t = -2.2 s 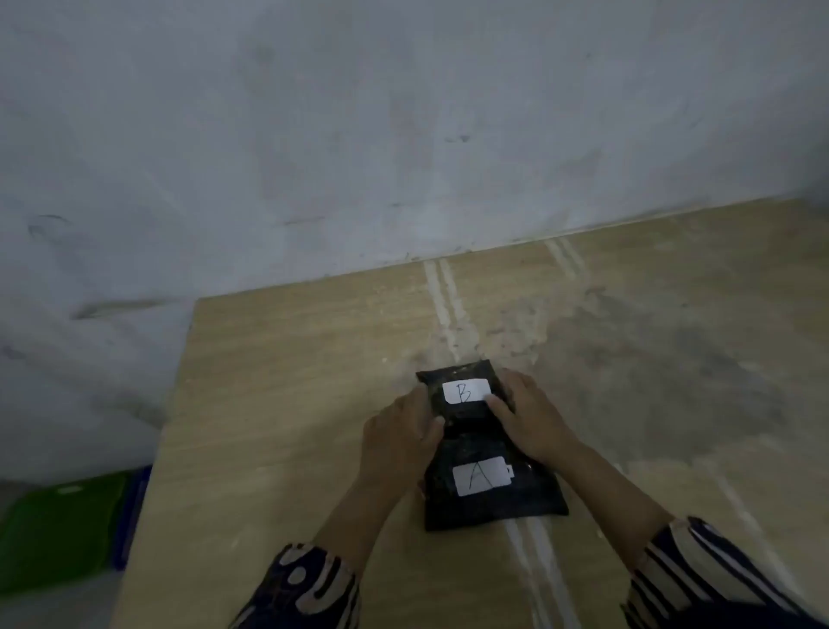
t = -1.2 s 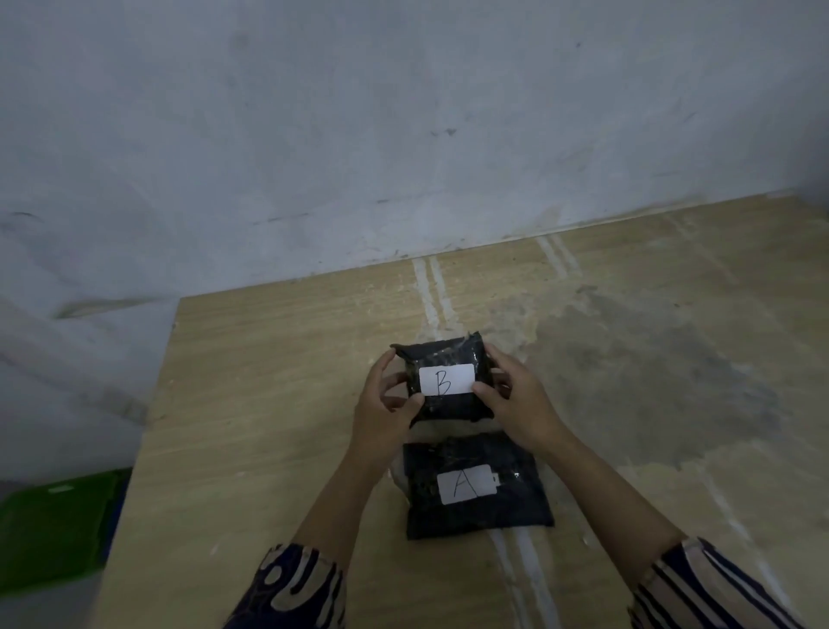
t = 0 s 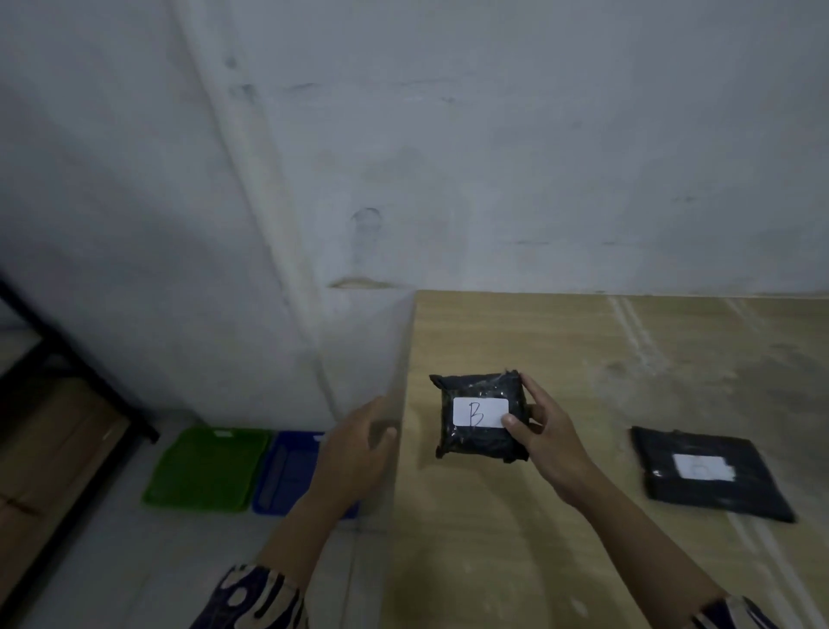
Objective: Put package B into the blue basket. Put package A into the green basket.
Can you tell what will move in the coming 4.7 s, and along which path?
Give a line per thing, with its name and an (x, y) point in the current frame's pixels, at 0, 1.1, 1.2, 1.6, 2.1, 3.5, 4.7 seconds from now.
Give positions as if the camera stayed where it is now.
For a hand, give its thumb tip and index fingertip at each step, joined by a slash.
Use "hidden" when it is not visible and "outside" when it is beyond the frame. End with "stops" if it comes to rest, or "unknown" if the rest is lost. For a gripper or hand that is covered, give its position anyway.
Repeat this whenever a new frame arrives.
small black package labeled B: (482, 415) (248, 434) (251, 438) (278, 448) (295, 461) stops
left hand: (394, 424)/(385, 392) (192, 438)/(197, 407) (197, 444)/(202, 415) (246, 450)/(246, 428) (273, 460)/(272, 443) (262, 468)/(260, 448) (258, 419)/(260, 377)
right hand: (503, 416)/(516, 368) (262, 437)/(284, 406) (263, 440)/(283, 412) (287, 448)/(302, 427) (301, 460)/(313, 445) (283, 468)/(297, 452) (311, 421)/(344, 382)

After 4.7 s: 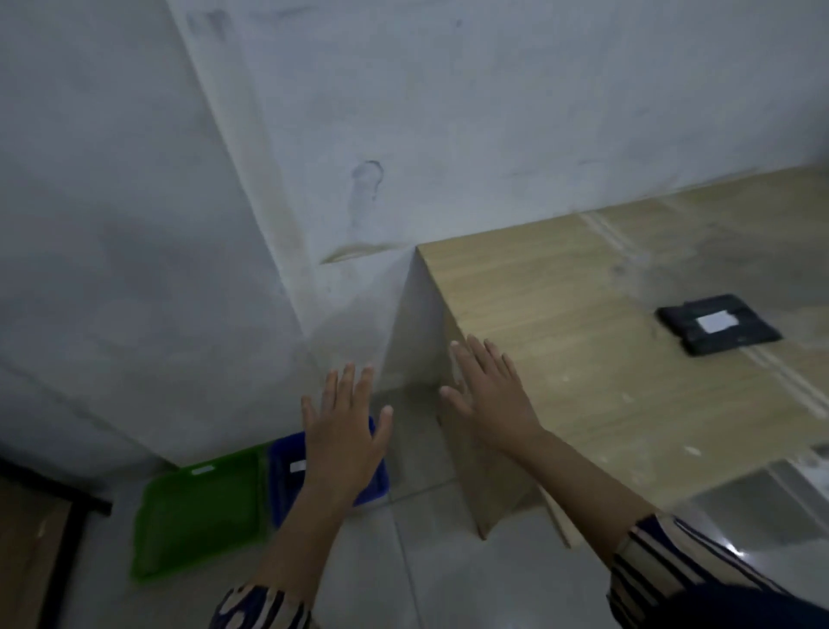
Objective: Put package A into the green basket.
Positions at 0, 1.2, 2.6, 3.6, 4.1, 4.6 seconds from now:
black package labeled A: (718, 324) (718, 324) (648, 324) (357, 407) (234, 447) (222, 476)
left hand: (387, 400)/(364, 358) (699, 338)/(670, 301) (627, 320)/(589, 295) (317, 414)/(278, 392) (195, 439)/(178, 417) (173, 491)/(163, 479)
right hand: (442, 382)/(455, 335) (722, 324)/(725, 297) (669, 317)/(675, 280) (390, 393)/(397, 347) (268, 435)/(280, 402) (244, 463)/(254, 440)

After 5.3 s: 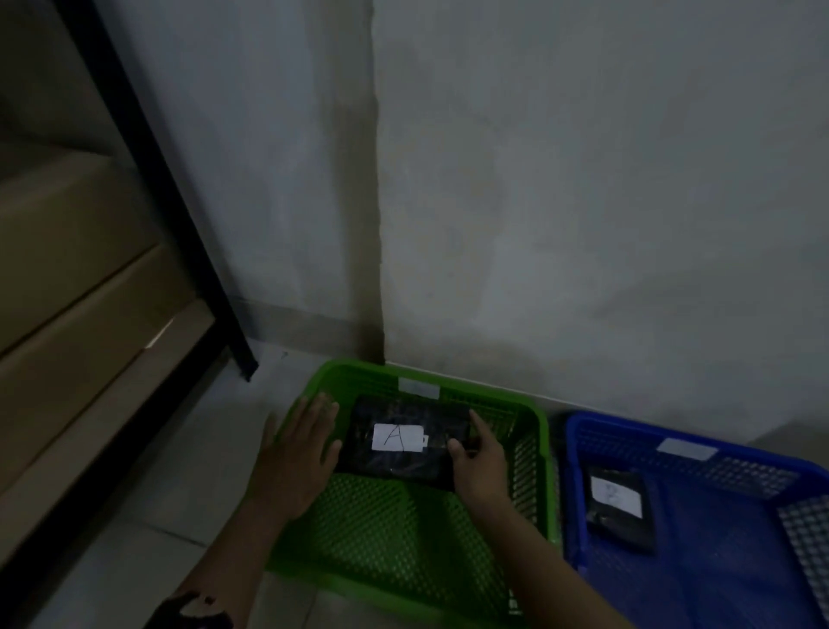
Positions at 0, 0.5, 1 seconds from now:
black package labeled A: (404, 441) (376, 431) (373, 435)
left hand: (336, 434)/(328, 393) (328, 439)/(319, 410) (329, 449)/(317, 428)
right hand: (450, 442)/(468, 410) (412, 433)/(424, 424) (367, 478)/(400, 429)

